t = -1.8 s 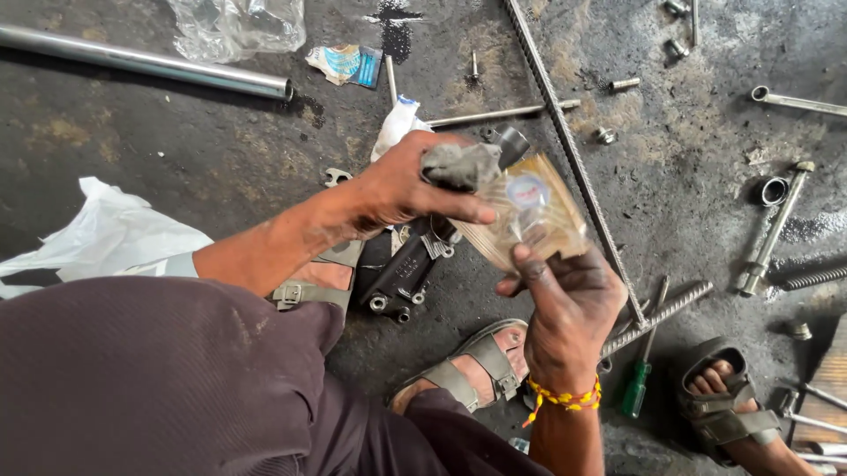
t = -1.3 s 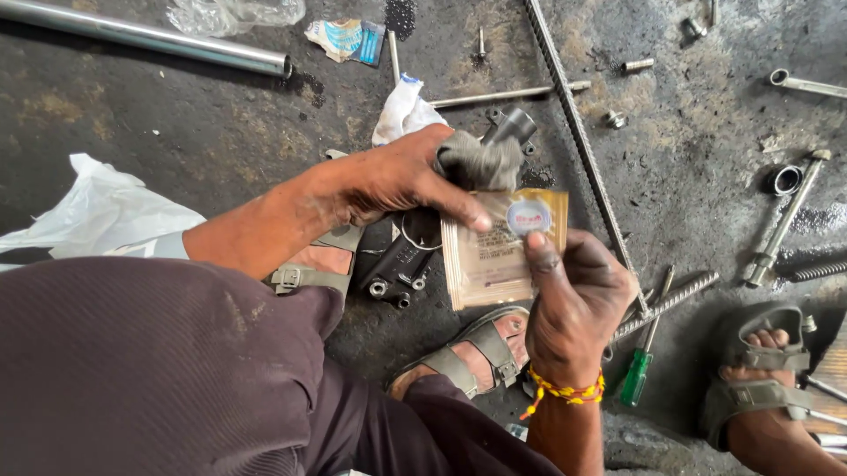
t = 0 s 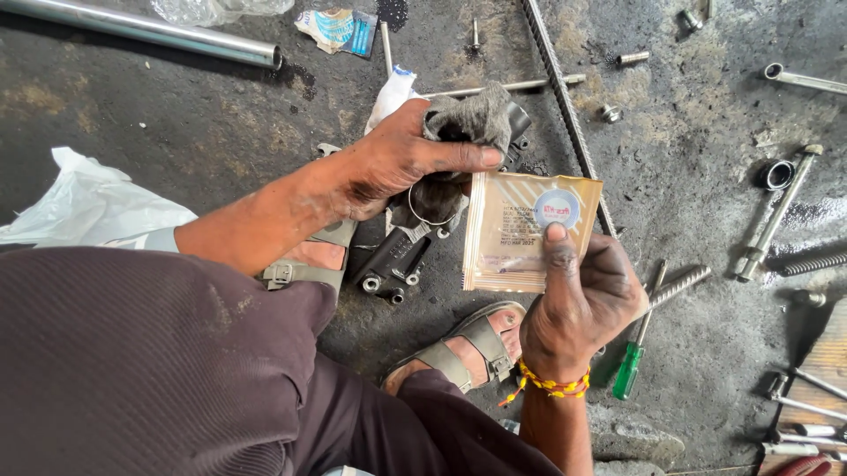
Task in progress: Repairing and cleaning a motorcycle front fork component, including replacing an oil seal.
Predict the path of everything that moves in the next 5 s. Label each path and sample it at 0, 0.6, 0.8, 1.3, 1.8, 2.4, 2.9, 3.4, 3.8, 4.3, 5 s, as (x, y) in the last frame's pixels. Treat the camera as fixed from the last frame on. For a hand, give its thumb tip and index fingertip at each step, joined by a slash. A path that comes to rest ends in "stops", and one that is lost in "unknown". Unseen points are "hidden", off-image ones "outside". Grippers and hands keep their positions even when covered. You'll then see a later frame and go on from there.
tan plastic parts packet: (529, 233) (535, 231) (534, 231) (529, 231) (526, 231) (524, 228) (529, 228) (529, 229) (529, 230) (529, 230) (588, 186)
dirty grey rag: (472, 119) (475, 124) (476, 125) (478, 120) (478, 118) (474, 115) (473, 115) (475, 119) (475, 121) (475, 122) (480, 145)
thin wire retaining ring: (434, 200) (437, 206) (438, 208) (440, 205) (440, 204) (439, 201) (439, 201) (441, 205) (440, 207) (441, 206) (472, 210)
left hand: (495, 166)/(495, 152) (496, 168)/(495, 159) (498, 171)/(499, 162) (498, 166)/(503, 141) (498, 166)/(500, 139) (496, 159)/(497, 138) (495, 158)/(494, 146) (496, 161)/(495, 140) (495, 162)/(494, 145) (498, 163)/(498, 154) (501, 145)/(502, 164)
right hand: (559, 228)/(560, 233) (564, 228)/(565, 234) (564, 228)/(564, 234) (560, 230)/(556, 240) (557, 230)/(549, 242) (556, 230)/(550, 238) (562, 232)/(553, 243) (564, 231)/(554, 243) (564, 231)/(551, 241) (567, 232)/(557, 240) (449, 224)/(501, 176)

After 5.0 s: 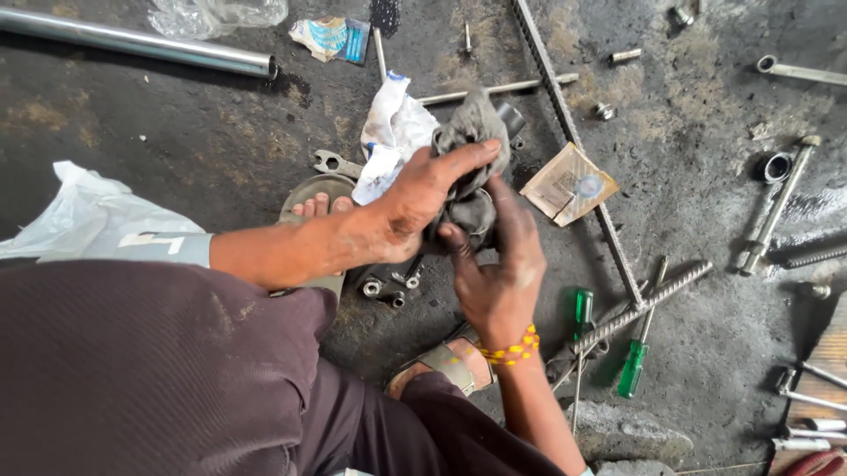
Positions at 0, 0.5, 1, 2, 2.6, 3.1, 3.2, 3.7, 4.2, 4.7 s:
dirty grey rag: (471, 152) (505, 240) (514, 222) (511, 208) (530, 200) (503, 148) (522, 190) (464, 203) (466, 212) (467, 211)
thin wire retaining ring: (466, 216) hidden hidden hidden hidden (522, 230) (514, 244) (508, 242) (502, 240) (497, 238)
left hand: (491, 152)/(494, 171) (507, 171)/(506, 186) (526, 216)/(526, 193) (500, 225)/(488, 217) (500, 178)/(517, 169) (464, 162)/(466, 132) (492, 194)/(489, 194) (458, 164)/(467, 149) (462, 191)/(467, 189) (445, 177)/(441, 160)
right hand: (443, 230)/(493, 182) (519, 248)/(519, 248) (514, 199)/(526, 213) (481, 257)/(491, 253) (521, 230)/(521, 235) (540, 228)/(543, 223) (522, 229)/(526, 223) (548, 229)/(553, 218) (483, 217)/(478, 203) (507, 237)/(506, 226)

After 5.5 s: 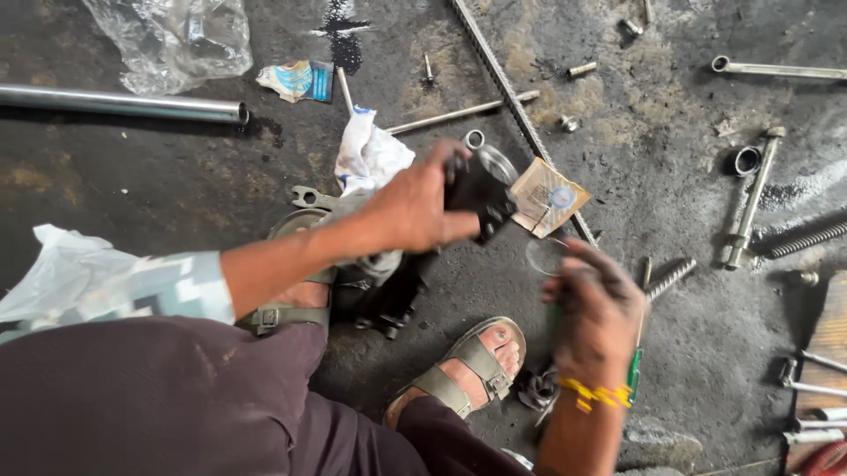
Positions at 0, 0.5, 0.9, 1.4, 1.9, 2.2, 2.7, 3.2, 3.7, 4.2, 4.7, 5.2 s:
thin wire retaining ring: (548, 257) (713, 312) (662, 289) (615, 291) (554, 293) (545, 270) (543, 267) (522, 264) (509, 256) (487, 240) (480, 232) (495, 238)
black fork outer tube: (443, 231) (474, 257) (472, 232) (524, 265) (532, 269) (535, 262) (540, 267) (520, 262) (506, 252) (482, 235) (480, 230) (497, 237)
left hand: (469, 230)/(458, 155) (483, 313)/(503, 241) (494, 284)/(511, 187) (536, 340)/(565, 241) (532, 272)/(556, 241) (528, 254)/(563, 225) (536, 242)/(578, 220) (514, 238)/(566, 216) (521, 236)/(566, 212) (504, 238)/(552, 215) (501, 224)/(534, 218) (506, 249)/(544, 225)
right hand: (574, 264)/(576, 243) (698, 294)/(697, 273) (692, 285)/(683, 273) (643, 299)/(659, 271) (570, 306)/(592, 260) (553, 294)/(581, 256) (554, 267)/(586, 254) (528, 268)/(574, 268) (519, 254)/(565, 258) (504, 270)/(552, 258) (498, 275)/(539, 252) (509, 287)/(555, 249)

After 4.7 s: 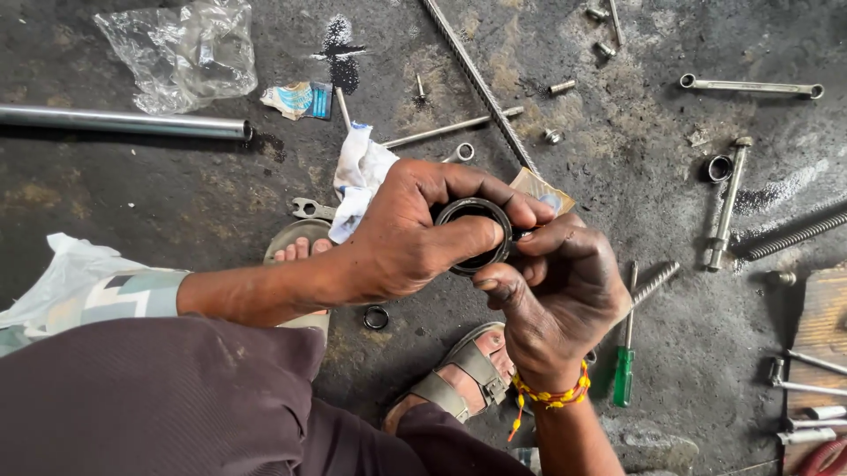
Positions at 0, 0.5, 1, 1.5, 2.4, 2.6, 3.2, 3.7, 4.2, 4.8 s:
dirty grey rag: (363, 235) (363, 235) (363, 235) (363, 235) (363, 235) (363, 235) (405, 299) (380, 306) stops
thin wire retaining ring: (472, 235) (487, 241) (483, 214) (469, 215) hidden hidden hidden hidden hidden hidden
black fork outer tube: (472, 235) (465, 235) (445, 213) (429, 215) (428, 171) (432, 179) (325, 91) stops
white and blue cloth: (360, 173) (360, 173) (360, 173) (360, 173) (360, 173) (360, 173) (360, 173) (436, 173) (365, 124) (237, 91)
black seal ring: (720, 168) (720, 168) (720, 168) (720, 168) (720, 168) (720, 168) (720, 168) (720, 168) (743, 152) (399, 134)
left hand: (492, 227)/(524, 222) (497, 250)/(532, 228) (473, 192)/(516, 183) (458, 188)/(506, 194) (406, 115)/(414, 124) (429, 115)/(427, 128) (421, 163)/(405, 173) (372, 194)/(361, 170) (353, 148)/(372, 153) (388, 149)/(426, 123)
right hand: (490, 275)/(528, 254) (500, 286)/(543, 251) (463, 266)/(528, 221) (452, 256)/(516, 233) (417, 302)/(430, 293) (378, 290)/(396, 265) (429, 327)/(429, 317) (730, 201)/(745, 207) (717, 152)/(757, 170) (417, 191)/(426, 92)

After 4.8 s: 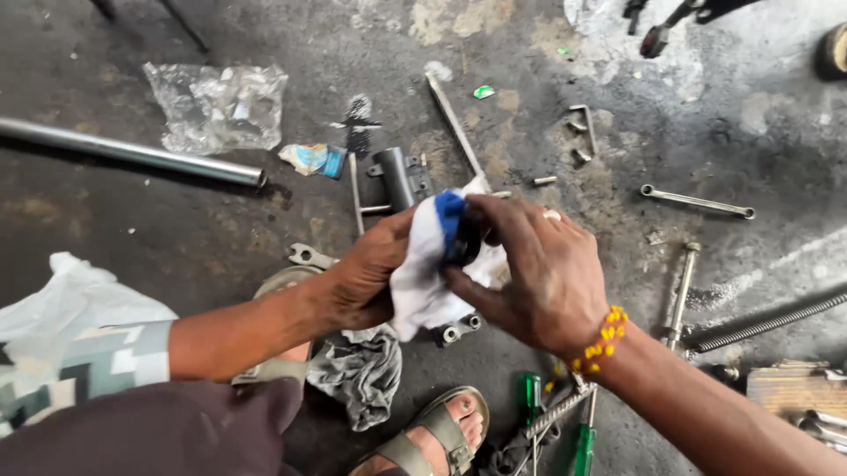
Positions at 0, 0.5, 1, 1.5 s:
white and blue cloth: (437, 262) (393, 264) (385, 294) (405, 306)
black seal ring: (463, 241) (443, 247) (426, 252) hidden
left hand: (432, 237)/(465, 217) (432, 195)/(452, 217) (437, 212)/(467, 230) (445, 233)/(471, 243)
right hand: (451, 276)/(475, 197) (442, 297)/(468, 228) (478, 251)/(480, 249) (444, 245)/(451, 232)

